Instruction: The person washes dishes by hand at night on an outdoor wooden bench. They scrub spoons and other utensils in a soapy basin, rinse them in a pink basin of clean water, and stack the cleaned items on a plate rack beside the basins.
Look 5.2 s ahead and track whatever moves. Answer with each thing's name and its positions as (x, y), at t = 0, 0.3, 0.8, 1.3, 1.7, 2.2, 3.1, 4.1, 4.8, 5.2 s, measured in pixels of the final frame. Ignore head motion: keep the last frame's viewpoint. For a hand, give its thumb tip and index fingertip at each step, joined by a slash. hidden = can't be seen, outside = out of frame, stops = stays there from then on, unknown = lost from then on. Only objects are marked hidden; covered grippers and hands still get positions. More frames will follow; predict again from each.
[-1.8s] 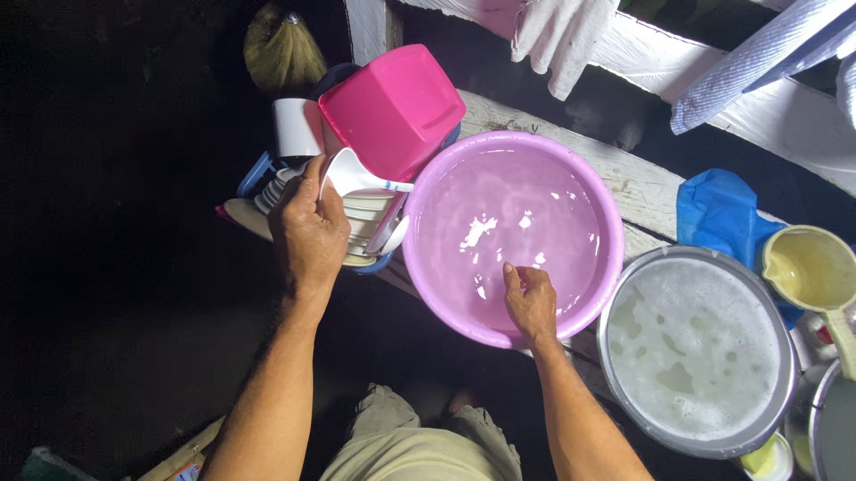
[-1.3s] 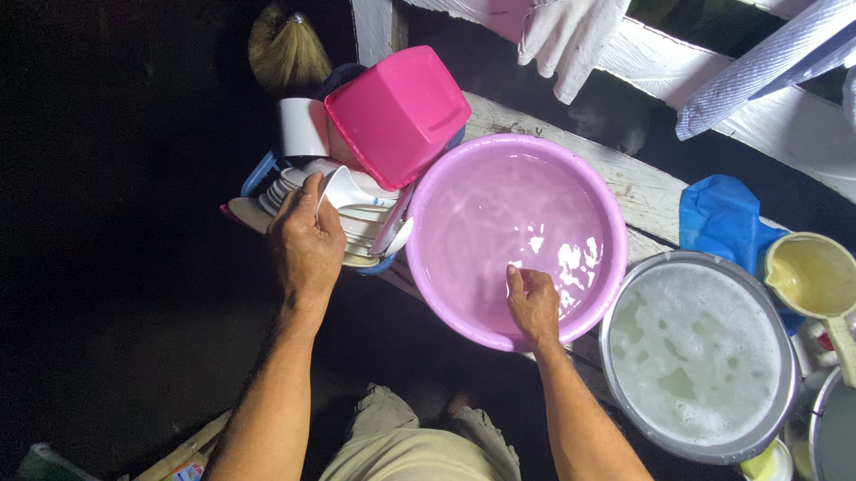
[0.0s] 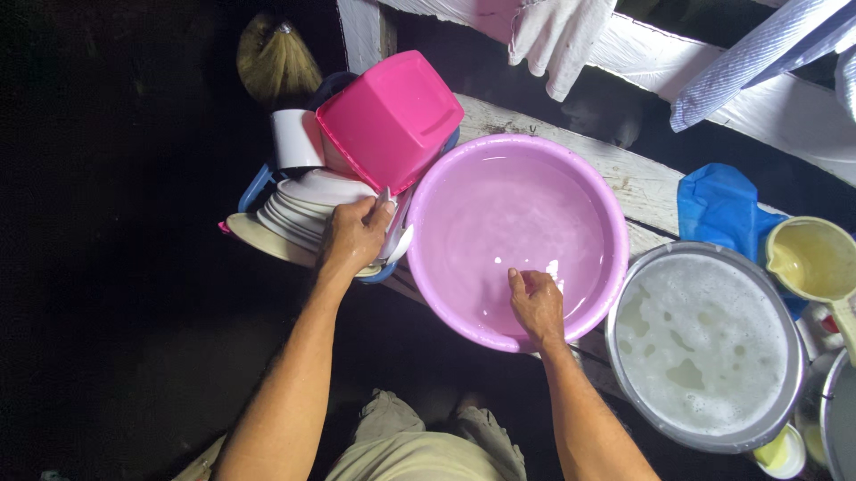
white plastic soup ladle: (385, 203) (394, 207) (393, 219) stops
left hand: (392, 202)/(381, 203) (400, 211)/(390, 206) (388, 209)/(378, 196) (469, 254)/(470, 250) (515, 312)/(519, 293) (618, 359)/(626, 345) (667, 386)/(674, 364) (672, 380)/(673, 365) (665, 388)/(662, 379) (661, 384)/(663, 373)
right hand: (512, 271)/(519, 276) (512, 274)/(520, 279) (515, 282)/(525, 284) (522, 296)/(532, 293) (538, 301)/(548, 295) (638, 338)/(649, 324) (700, 354)/(707, 360) (708, 366)/(713, 351) (741, 384)/(747, 373) (750, 381)/(755, 371)

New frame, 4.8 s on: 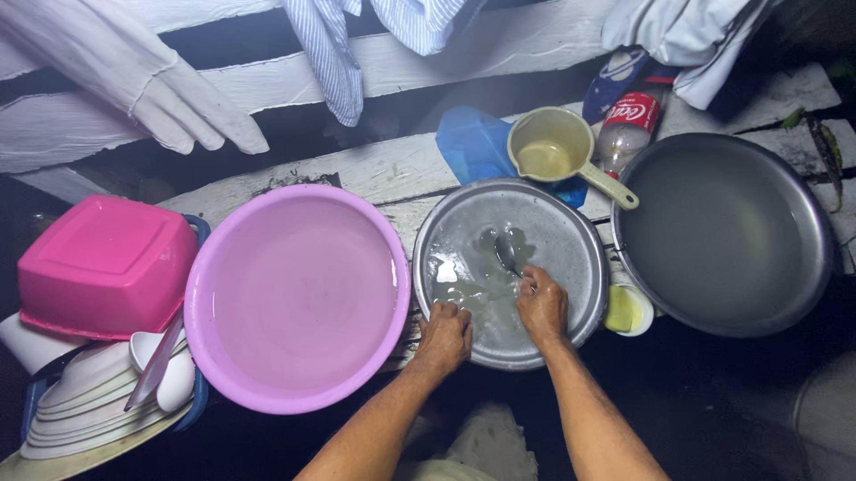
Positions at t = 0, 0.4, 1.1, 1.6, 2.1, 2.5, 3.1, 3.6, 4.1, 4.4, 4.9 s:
round metal spoon: (512, 265) (515, 260) (650, 240) (709, 235) (704, 214) (702, 231) (674, 233) (661, 235) (692, 242) (725, 225) (738, 221)
left hand: (469, 329)/(467, 321) (467, 327)/(467, 314) (633, 284)/(627, 267) (703, 270)/(687, 248) (707, 239)/(672, 225) (709, 217)/(702, 202) (680, 242)/(669, 221) (663, 238)/(670, 225) (692, 226)/(680, 237) (689, 244)/(685, 229) (704, 203)/(705, 225)
right hand: (522, 283)/(525, 269) (526, 276)/(527, 264) (646, 253)/(657, 242) (697, 252)/(702, 244) (708, 231)/(691, 243) (721, 236)/(721, 266) (741, 219)/(715, 222) (733, 231)/(726, 233) (732, 242)/(715, 239) (738, 220)/(722, 220) (770, 231)/(781, 217)

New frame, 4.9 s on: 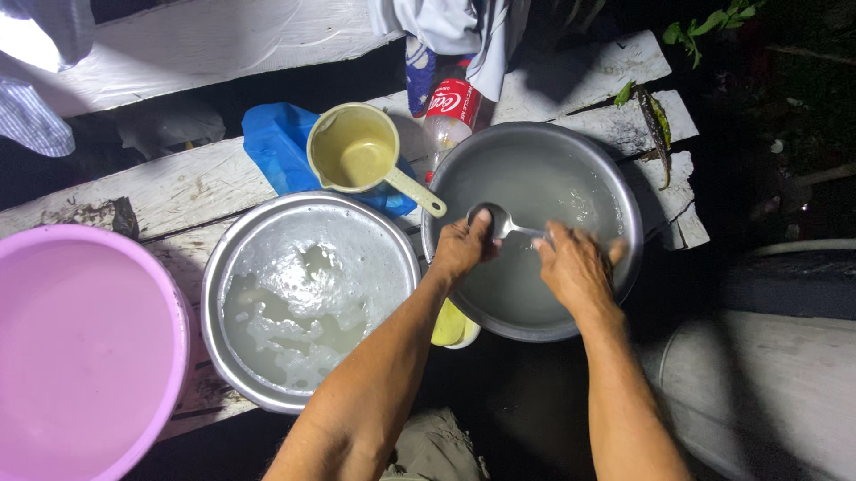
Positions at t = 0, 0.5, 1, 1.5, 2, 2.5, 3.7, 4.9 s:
round metal spoon: (515, 228) (505, 216) (502, 220) (502, 224) (498, 234) (518, 234) (507, 195) (495, 228)
left hand: (488, 209)/(494, 232) (503, 198)/(519, 210) (488, 198)/(507, 211) (500, 213)/(509, 201) (485, 174)/(488, 220) (513, 255)/(515, 265) (505, 170)/(517, 164) (496, 213)/(493, 221)
right hand: (533, 242)/(548, 223) (509, 248)/(510, 216) (504, 252)/(503, 233) (501, 256)/(499, 238) (499, 268)/(495, 252) (522, 258)/(522, 252) (506, 250)/(503, 248) (501, 277)/(506, 259)

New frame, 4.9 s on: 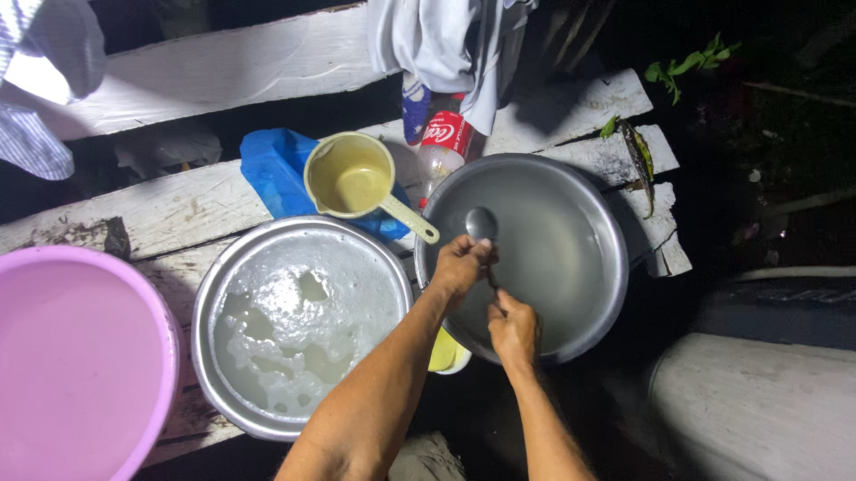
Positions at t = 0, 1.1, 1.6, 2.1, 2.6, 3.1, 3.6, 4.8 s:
round metal spoon: (487, 257) (458, 265) (362, 277) (208, 313) (108, 351) (50, 385) (40, 402) (39, 367)
left hand: (488, 242)/(484, 250) (447, 246)/(452, 241) (348, 269)/(350, 253) (168, 298)/(175, 282) (82, 349)/(84, 333) (18, 393)/(29, 379) (21, 426)/(34, 415) (66, 403)/(65, 376)
right hand: (492, 306)/(496, 288) (470, 297)/(477, 287) (382, 318)/(396, 299) (243, 339)/(255, 319) (139, 357)/(168, 322) (66, 365)/(78, 353) (61, 360)/(72, 356) (31, 396)/(48, 391)

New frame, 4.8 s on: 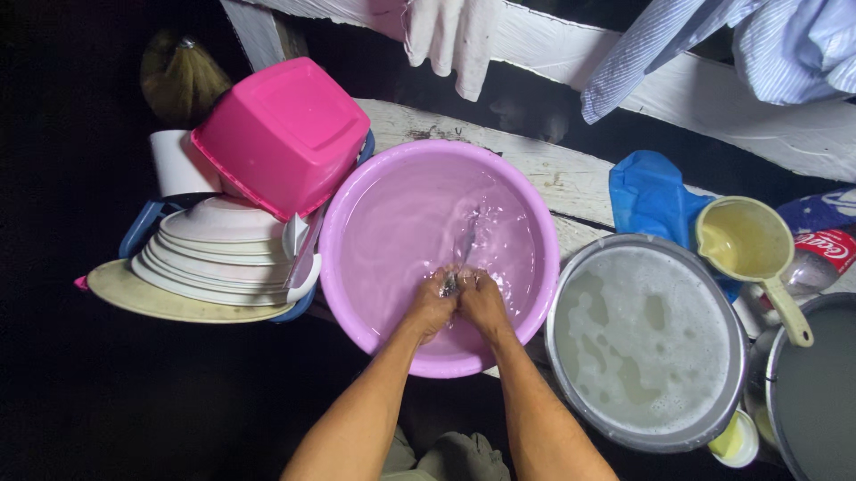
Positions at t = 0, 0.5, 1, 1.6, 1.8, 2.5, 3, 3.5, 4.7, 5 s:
round metal spoon: (463, 257) (423, 251) (431, 257) (425, 287) (426, 290) (474, 256) (479, 267) (478, 278) stops
left hand: (461, 294)/(458, 271) (440, 264)/(442, 276) (446, 281)/(450, 290) (414, 258)/(424, 265) (389, 254)/(399, 255) (462, 293)/(468, 290) (458, 279)/(455, 306) (467, 288)/(460, 312) (467, 288)/(456, 312) (444, 299)/(425, 324)
right hand: (462, 277)/(459, 278) (452, 281)/(456, 274) (462, 270)/(458, 292) (442, 296)/(443, 314) (447, 298)/(444, 306) (464, 284)/(465, 281) (477, 264)/(470, 272) (491, 250)/(479, 279) (496, 248)/(487, 266) (514, 246)/(501, 256)

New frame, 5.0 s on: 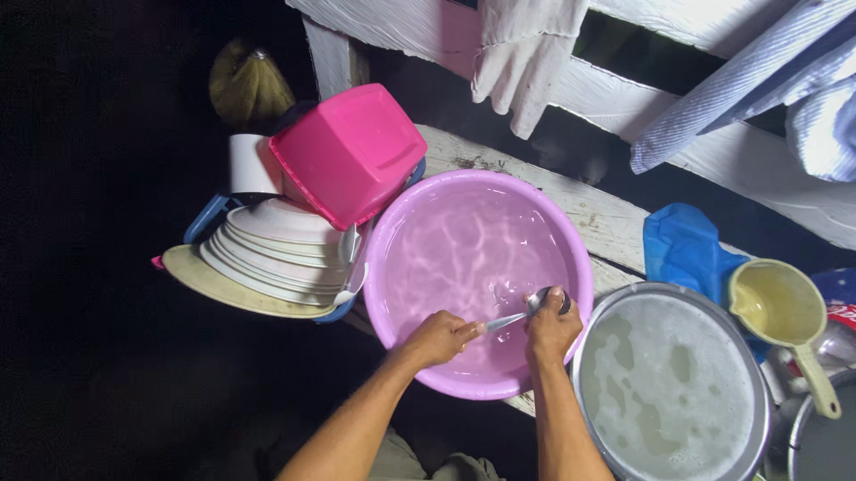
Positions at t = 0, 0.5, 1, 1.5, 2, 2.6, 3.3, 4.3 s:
round metal spoon: (519, 317) (514, 291) (497, 274) (442, 257) (373, 218) (186, 188) (137, 186) (143, 221)
left hand: (481, 328)/(459, 350) (469, 304)/(461, 311) (453, 278)/(454, 280) (423, 239)/(423, 246) (326, 200)/(336, 209) (116, 183)/(146, 193) (100, 181)/(106, 181) (150, 217)/(150, 219)
right hand: (555, 286)/(540, 294) (544, 276)/(544, 271) (557, 254)/(533, 260) (529, 249)/(502, 257) (471, 261)/(468, 261) (350, 216)/(356, 209) (320, 209)/(331, 206) (341, 210)/(354, 213)

